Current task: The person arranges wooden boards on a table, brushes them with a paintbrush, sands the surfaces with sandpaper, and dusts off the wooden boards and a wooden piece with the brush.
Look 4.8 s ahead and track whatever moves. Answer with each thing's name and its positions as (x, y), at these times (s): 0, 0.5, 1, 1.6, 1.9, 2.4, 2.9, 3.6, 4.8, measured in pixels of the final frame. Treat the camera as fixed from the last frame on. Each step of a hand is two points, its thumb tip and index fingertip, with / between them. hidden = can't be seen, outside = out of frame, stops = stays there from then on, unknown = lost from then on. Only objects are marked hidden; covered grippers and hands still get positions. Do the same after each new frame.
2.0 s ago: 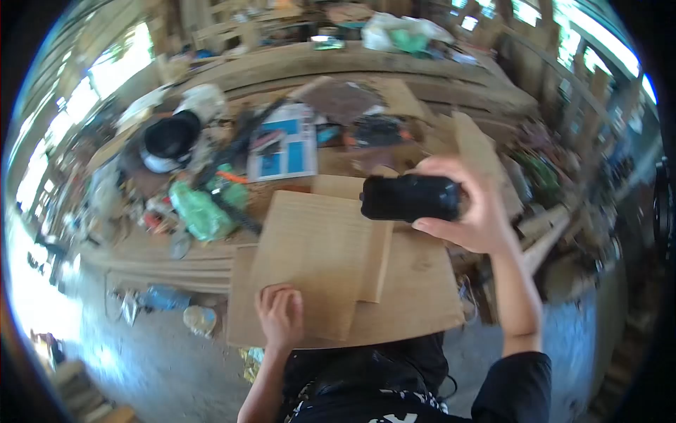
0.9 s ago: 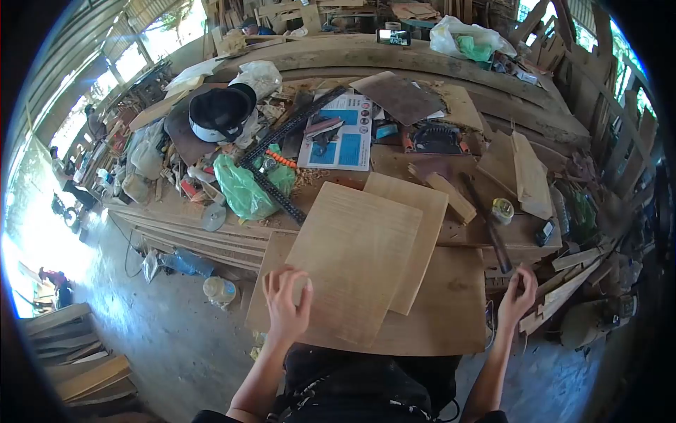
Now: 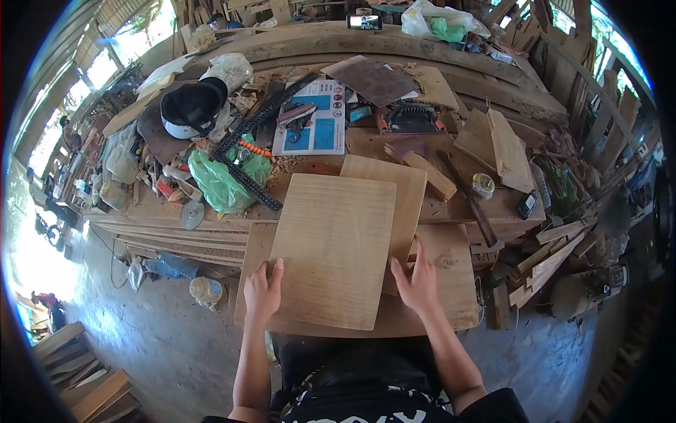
wide wooden board: (333, 250) (333, 249) (322, 245) (299, 234) (310, 237) (303, 258) (306, 251) stops
wooden board with a dark knot: (400, 217) (402, 215) (406, 232) (418, 239) (416, 242) (410, 246) stops
orange-handled paintbrush: hidden hidden (355, 174) (355, 174) (355, 174) (355, 174) (336, 175) (322, 190) (331, 217)
left hand: (281, 263)/(267, 264) (281, 262)/(272, 273) (269, 263)/(261, 279) (250, 254)/(247, 269) (263, 257)/(257, 268) (252, 275)/(247, 286) (264, 275)/(260, 286) (267, 263)/(259, 267) (347, 228)/(342, 223)
right hand: (392, 262)/(421, 234) (390, 259)/(420, 229) (425, 267)/(444, 232) (447, 272)/(463, 237) (444, 275)/(463, 236) (385, 201)/(382, 168) (348, 179)/(345, 168) (316, 205)/(327, 199) (318, 194)/(318, 186)

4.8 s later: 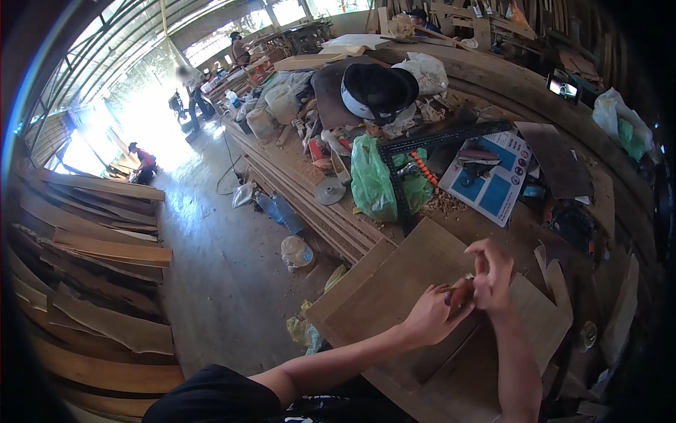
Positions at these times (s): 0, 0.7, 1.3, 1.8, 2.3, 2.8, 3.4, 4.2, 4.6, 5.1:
orange-handled paintbrush: (462, 293) (436, 288) (387, 260) (414, 318) (413, 337) (352, 279) (374, 288) (387, 285) (446, 331) (409, 269)
left hand: (466, 308)/(464, 301) (438, 311)/(447, 295) (393, 266)/(396, 254) (422, 325)/(428, 316) (411, 350)/(422, 332) (360, 289)/(363, 277) (381, 293)/(385, 286) (390, 295)/(392, 289) (446, 343)/(451, 339) (411, 278)/(411, 271)
right hand: (469, 271)/(471, 257) (471, 239)/(473, 254) (458, 251)/(462, 257) (453, 256)/(459, 259) (452, 258)/(458, 260) (453, 258)/(459, 259) (453, 259)/(458, 260) (454, 260)/(458, 260) (453, 260)/(458, 261) (459, 250)/(463, 256)

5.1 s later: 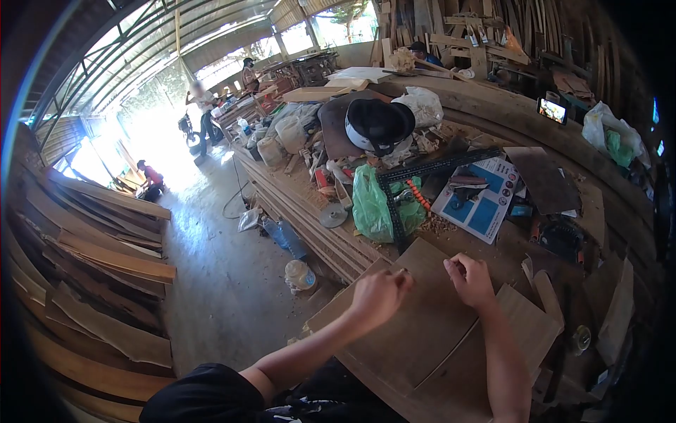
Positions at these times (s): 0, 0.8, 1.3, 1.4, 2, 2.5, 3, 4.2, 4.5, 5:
orange-handled paintbrush: (401, 280) (441, 266) (437, 287) (421, 269) (419, 323) (438, 336) (384, 277) (430, 354) (367, 295) (395, 355)
left hand: (404, 288)/(403, 282) (438, 276)/(442, 263) (442, 290)/(449, 285) (422, 271)/(427, 264) (425, 335)/(430, 329) (440, 349)/(447, 341) (386, 288)/(388, 281) (424, 369)/(434, 361) (368, 303)/(371, 296) (396, 361)/(409, 353)
right hand: (446, 262)/(451, 268) (463, 249)/(462, 258) (472, 243)/(456, 261) (469, 244)/(457, 261) (453, 256)/(455, 270) (449, 260)/(453, 269) (447, 263)/(451, 267) stops

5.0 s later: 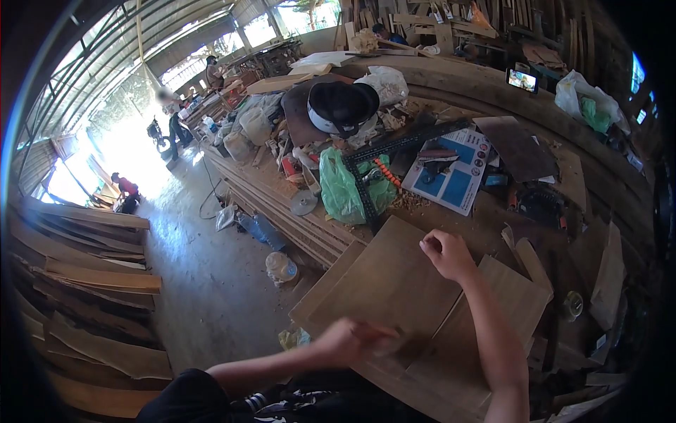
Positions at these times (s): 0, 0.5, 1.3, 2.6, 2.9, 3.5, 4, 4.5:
orange-handled paintbrush: (380, 338) (385, 352) (375, 319) (393, 213) (433, 228) (375, 203) (397, 316) (342, 282)
left hand: (381, 344)/(393, 334) (384, 375)/(400, 360) (386, 321)/(390, 313) (399, 223)/(395, 222) (433, 235)/(429, 232) (380, 206)/(374, 204) (408, 327)/(413, 316) (346, 290)/(347, 282)
right hand: (422, 244)/(427, 246) (423, 245)/(427, 246) (422, 245)/(426, 246) (464, 206)/(443, 217) (481, 207)/(460, 210) (476, 206)/(454, 214) (466, 209)/(449, 221) (427, 237)/(429, 235)

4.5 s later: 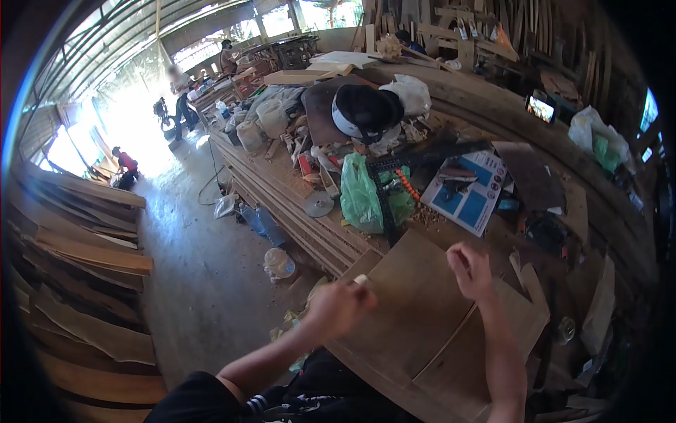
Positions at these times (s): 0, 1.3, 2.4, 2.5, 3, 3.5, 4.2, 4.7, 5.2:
orange-handled paintbrush: (359, 291) (457, 366) (507, 390) (514, 386) (523, 381) (454, 338) (483, 319) (510, 338) (554, 315)
left hand: (363, 300)/(364, 292) (417, 368)/(437, 340) (430, 370)/(439, 343) (429, 368)/(439, 342) (430, 371)/(440, 342) (428, 370)/(438, 345) stops
right hand: (449, 255)/(450, 254) (477, 362)/(465, 363) (504, 378)/(505, 386) (508, 374)/(509, 379) (519, 371)/(517, 377) (469, 332)/(463, 339) (497, 308)/(491, 319) (516, 328)/(511, 334) (555, 302)/(552, 313)

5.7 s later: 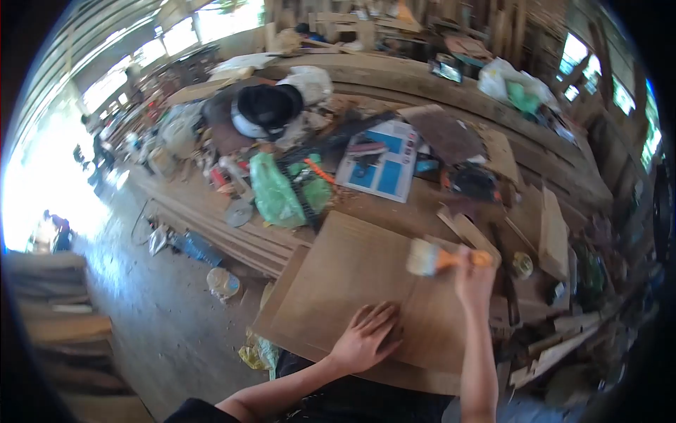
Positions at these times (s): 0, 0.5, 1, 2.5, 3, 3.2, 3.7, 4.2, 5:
orange-handled paintbrush: (443, 259) (477, 302) (482, 340) (386, 353) (330, 363) (382, 339) (349, 363) (384, 344) (425, 324)
left hand: (398, 343)/(395, 317) (393, 340)/(393, 316) (389, 339)/(393, 321) (345, 308)/(393, 318) (318, 281)/(353, 286) (343, 305)/(377, 306) (346, 291)/(369, 298) (371, 306)/(399, 308) (305, 283)/(292, 265)
right hand: (464, 249)/(463, 259) (483, 304)/(483, 301) (504, 331)/(496, 334) (388, 355)/(384, 340) (341, 374)/(335, 367) (387, 341)/(384, 333) (352, 369)/(347, 362) (403, 343)/(398, 339) (448, 327)/(435, 326)

